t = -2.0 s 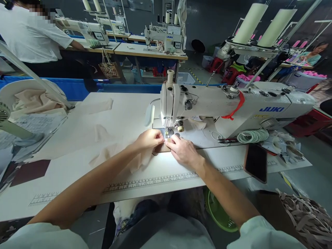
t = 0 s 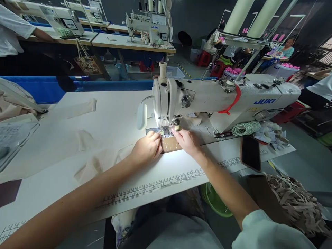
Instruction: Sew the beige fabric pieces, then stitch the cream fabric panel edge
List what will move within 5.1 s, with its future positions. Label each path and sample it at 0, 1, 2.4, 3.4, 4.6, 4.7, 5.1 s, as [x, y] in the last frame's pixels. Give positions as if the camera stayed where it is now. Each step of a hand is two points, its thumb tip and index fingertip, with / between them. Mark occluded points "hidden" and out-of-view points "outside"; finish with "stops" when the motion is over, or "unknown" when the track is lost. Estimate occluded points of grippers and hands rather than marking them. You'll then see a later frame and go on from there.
sheer beige fabric piece: [125, 154] [138, 169] hidden hidden hidden hidden hidden
sheer beige fabric piece: [83, 140] [83, 140] [83, 140] [83, 140] [83, 140] [83, 140] [101, 146]
dark maroon card: [9, 192] [9, 192] [9, 192] [20, 188] hidden hidden outside
stack of cream fabric pieces: [123, 221] [123, 221] hidden [129, 216] stops
left hand: [161, 142]/[161, 142] [133, 153]/[128, 158] unknown
right hand: [172, 130]/[174, 137] [141, 197]/[139, 172] [199, 129]/[201, 132] [168, 141]/[166, 137] [176, 138]/[173, 136] [178, 138]/[174, 137] [186, 140]/[180, 140]

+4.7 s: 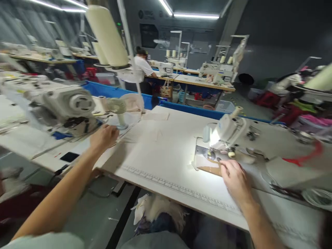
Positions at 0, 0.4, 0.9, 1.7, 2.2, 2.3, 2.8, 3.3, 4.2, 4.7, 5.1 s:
sheer beige fabric piece: [157, 134] [163, 143] [170, 154] [185, 164] [184, 165] [184, 165] [183, 165] [185, 158] [185, 150] stops
left hand: [124, 132]/[124, 131] [170, 143]/[168, 140] [182, 150]/[175, 152] [208, 160]/[203, 160] [206, 161]/[202, 162] [206, 161]/[202, 162] [207, 161]/[202, 162] [205, 169]/[210, 168] [205, 162]/[206, 161] stops
right hand: [224, 166]/[219, 164] [232, 172]/[225, 170] [220, 172]/[214, 169] [206, 170]/[207, 172] [212, 170]/[210, 173] [215, 170]/[212, 174] [213, 170]/[209, 167] [212, 171]/[208, 170] [221, 167]/[214, 163] [221, 157]/[219, 163] [222, 156]/[223, 166]

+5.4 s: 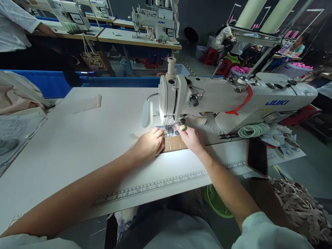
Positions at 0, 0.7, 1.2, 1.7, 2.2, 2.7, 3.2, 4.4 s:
sheer beige fabric piece: [135, 138] [146, 155] [108, 161] [99, 152] stops
sheer beige fabric piece: [85, 104] [85, 104] [85, 104] [86, 103] [40, 100] [26, 151] [64, 165] [55, 193]
left hand: [163, 139]/[164, 138] [154, 144]/[150, 151] [118, 139]/[117, 141] [86, 108]/[84, 110] [19, 86]/[21, 88] [44, 129]/[42, 121] [80, 145]/[82, 137] [89, 162]/[86, 163]
right hand: [178, 127]/[182, 137] [161, 143]/[165, 142] [169, 141]/[169, 146] [172, 139]/[171, 143] [172, 139]/[171, 143] [173, 139]/[170, 141] [173, 139]/[171, 142] [163, 153]/[164, 151]

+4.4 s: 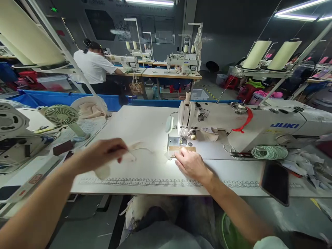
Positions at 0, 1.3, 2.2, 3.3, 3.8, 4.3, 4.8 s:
sheer beige fabric piece: [108, 166] [163, 159] [159, 159] [163, 164] [161, 164] [161, 165] [152, 162]
left hand: [129, 151]/[124, 153] [179, 148]/[174, 150] [177, 146]/[176, 147] [178, 152]/[177, 153] [178, 151]/[177, 152] [178, 150]/[176, 152] [172, 140]/[174, 140]
right hand: [176, 159]/[177, 158] [186, 152]/[186, 156] [185, 157]/[180, 155] [192, 148]/[188, 148] [189, 140]/[188, 146] [190, 138]/[189, 146] [191, 143]/[188, 146]

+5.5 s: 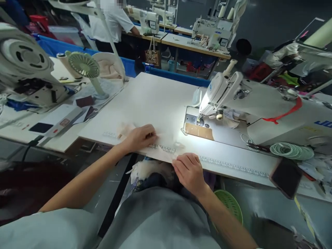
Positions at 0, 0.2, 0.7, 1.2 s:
sheer beige fabric piece: [126, 130] [104, 141] hidden hidden
sheer beige fabric piece: [167, 147] [153, 192] hidden hidden
left hand: [157, 135]/[151, 139] [123, 163]/[117, 168] [142, 166]/[138, 168] [148, 173]/[142, 171]
right hand: [175, 164]/[171, 166] [174, 181]/[174, 186] [179, 162]/[178, 165] [170, 170]/[170, 171]

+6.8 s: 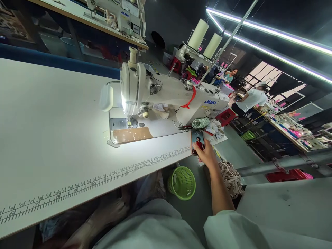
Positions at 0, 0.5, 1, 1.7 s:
right hand: [193, 143]/[201, 138] [190, 164]/[186, 161] outside outside

